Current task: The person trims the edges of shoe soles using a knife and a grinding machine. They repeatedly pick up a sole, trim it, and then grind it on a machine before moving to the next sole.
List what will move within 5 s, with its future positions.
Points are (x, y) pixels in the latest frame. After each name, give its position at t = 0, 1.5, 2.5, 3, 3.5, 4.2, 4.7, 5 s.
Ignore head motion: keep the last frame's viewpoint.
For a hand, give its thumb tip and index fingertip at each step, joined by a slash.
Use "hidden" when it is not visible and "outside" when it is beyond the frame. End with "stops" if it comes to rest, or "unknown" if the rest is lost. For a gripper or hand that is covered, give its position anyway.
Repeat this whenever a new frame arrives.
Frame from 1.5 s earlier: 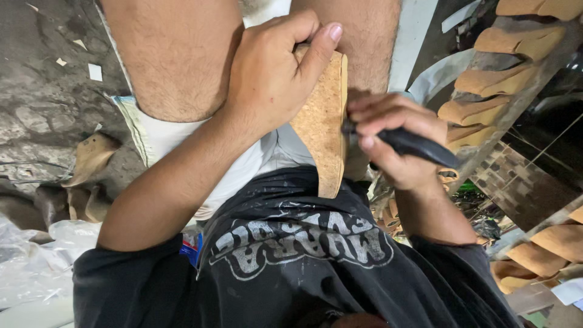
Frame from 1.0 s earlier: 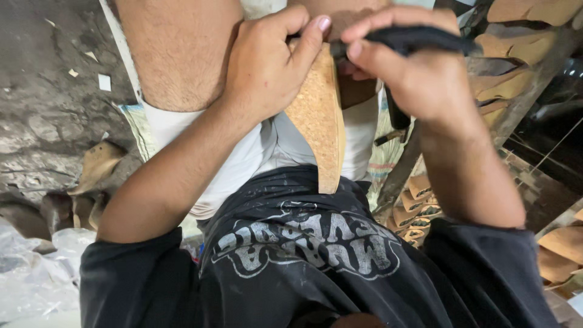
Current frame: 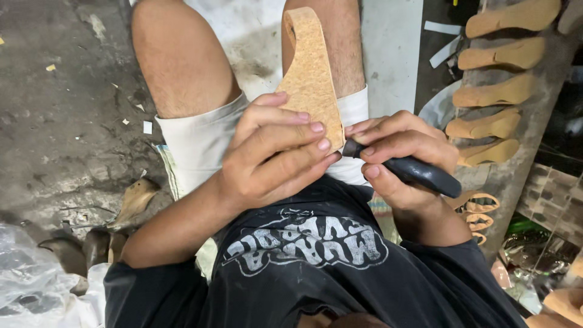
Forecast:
cork wedge with tan outsole: (312, 87) (327, 39) (209, 9) outside (224, 49) (443, 88) (490, 179) (521, 172)
black hammer: (408, 169) (383, 161) (330, 104) (338, 128) (292, 25) (344, 102) (378, 153) (378, 153)
left hand: (331, 161)/(327, 146) (327, 172)/(299, 103) (306, 152)/(272, 103) (301, 150)/(271, 102) (292, 149)/(261, 103) (287, 83)/(294, 35) (439, 295)/(436, 285) (426, 235)/(433, 211)
right hand: (366, 164)/(369, 151) (354, 160)/(356, 156) (293, 102)/(292, 93) (305, 117)/(303, 111) (269, 39)/(268, 19) (333, 181)/(343, 122) (434, 173)/(457, 174) (430, 172)/(447, 177)

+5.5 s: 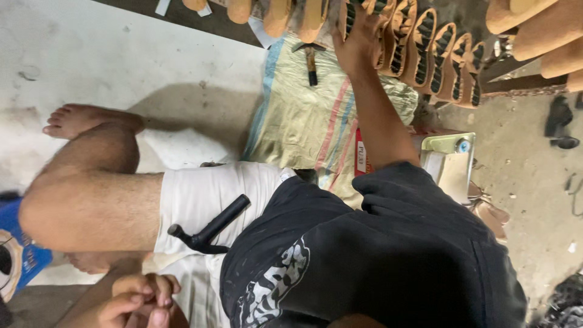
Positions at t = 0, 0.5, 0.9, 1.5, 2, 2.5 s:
cork wedge with dark ribbed core: (349, 16) outside (262, 54) (124, 257) (100, 234) (126, 214)
left hand: (166, 307)/(136, 299) (150, 284)/(129, 273) (155, 226)/(132, 199) (225, 162)/(192, 105) (238, 188)/(194, 134) (215, 192)/(147, 148)
right hand: (327, 27)/outside outside (291, 88)/(286, 53) (206, 179)/(170, 164) (206, 226)/(176, 197) (220, 212)/(193, 183)

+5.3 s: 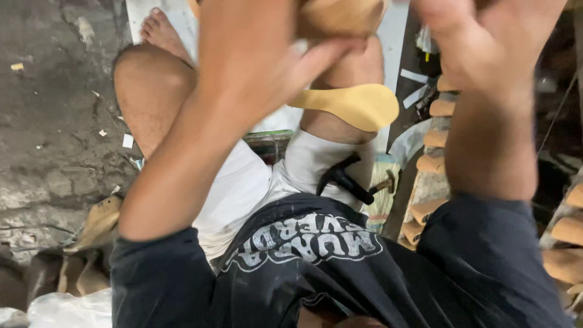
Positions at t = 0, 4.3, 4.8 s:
cork wedge with dark ribbed core: (339, 18) (303, 159) (248, 126)
thin tan rubber outsole: (351, 104) hidden (422, 79)
left hand: (336, 51)/outside (272, 219)/(251, 163) (258, 171)/(241, 127)

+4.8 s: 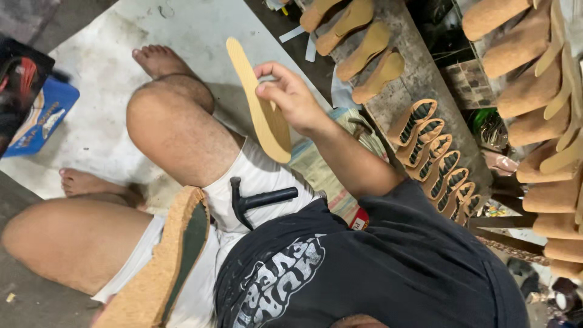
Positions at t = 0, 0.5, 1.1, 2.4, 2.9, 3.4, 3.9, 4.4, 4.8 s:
cork wedge with dark ribbed core: (162, 264) (117, 252) (115, 226) (70, 244) (103, 222) (109, 218) (104, 212) (164, 158) (187, 212)
thin tan rubber outsole: (261, 102) (246, 132) (223, 177) (162, 228) (174, 223) (176, 221) (170, 206) (175, 139) (212, 209)
left hand: (204, 286)/(155, 272) (101, 279)/(9, 286) (107, 219)/(35, 207) (77, 255)/(43, 206) (119, 213)/(60, 204) (127, 207)/(67, 199) (109, 219)/(51, 221) (186, 233)/(152, 221) (238, 233)/(184, 197)
right hand: (264, 87)/(257, 77) (254, 123)/(235, 98) (227, 168)/(208, 150) (184, 199)/(167, 186) (177, 209)/(152, 185) (170, 209)/(153, 192) (213, 200)/(200, 176) (173, 109)/(163, 88) (183, 192)/(189, 179)

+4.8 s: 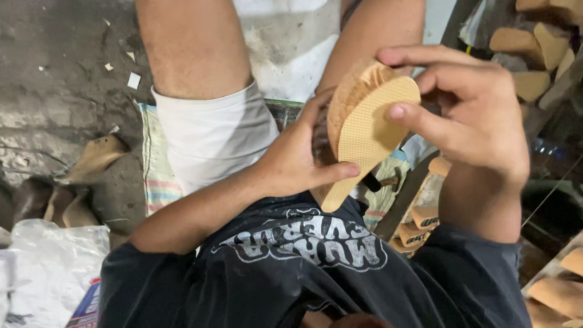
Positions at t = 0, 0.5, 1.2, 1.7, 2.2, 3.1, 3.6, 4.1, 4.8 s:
black hammer: (370, 181) (370, 181) (370, 181) (370, 181) (370, 181) (370, 181) (385, 144) (359, 147) (358, 91)
cork wedge with dark ribbed core: (344, 114) (345, 104) (333, 102) (335, 114) (338, 146) (338, 134) (302, 113) (299, 112) (294, 110)
thin tan rubber outsole: (369, 137) (361, 139) (350, 123) (331, 146) (342, 167) (343, 146) (314, 102) stops
left hand: (354, 174)/(334, 92) (358, 156)/(328, 67) (339, 132)/(317, 64) (321, 152)/(306, 82) (334, 169)/(326, 128) (363, 127)/(367, 95) (274, 14)/(293, 24) unknown
right hand: (389, 103)/(405, 99) (386, 107)/(400, 96) (367, 103)/(384, 72) (371, 137)/(371, 100) (372, 149)/(377, 116) (387, 105)/(386, 86) (371, 154)/(379, 128) (334, 150)/(340, 142) (332, 98)/(340, 89)

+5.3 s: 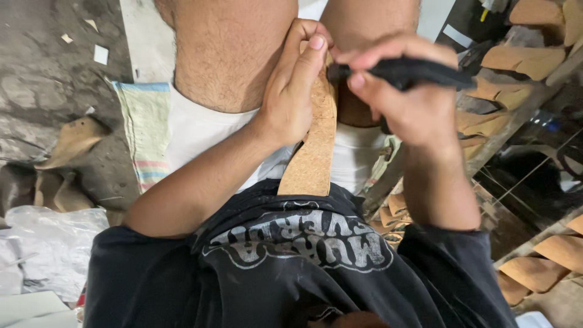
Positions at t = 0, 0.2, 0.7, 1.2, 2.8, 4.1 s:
black hammer: (401, 73) (416, 48) outside (477, 250) (426, 178) outside
cork wedge with dark ribbed core: (315, 132) (320, 142) (419, 210) (399, 113) hidden (465, 223)
thin tan rubber outsole: (333, 123) (340, 134) (440, 213) (425, 130) hidden (494, 232)
left hand: (312, 44)/(327, 54) (327, 55)/(335, 49) (425, 220)/(487, 208) (401, 166)/(433, 176) unknown
right hand: (354, 87)/(359, 73) (368, 63)/(370, 46) (464, 266)/(479, 239) (425, 223)/(434, 210) (389, 168)/(394, 157) (491, 279)/(504, 261)

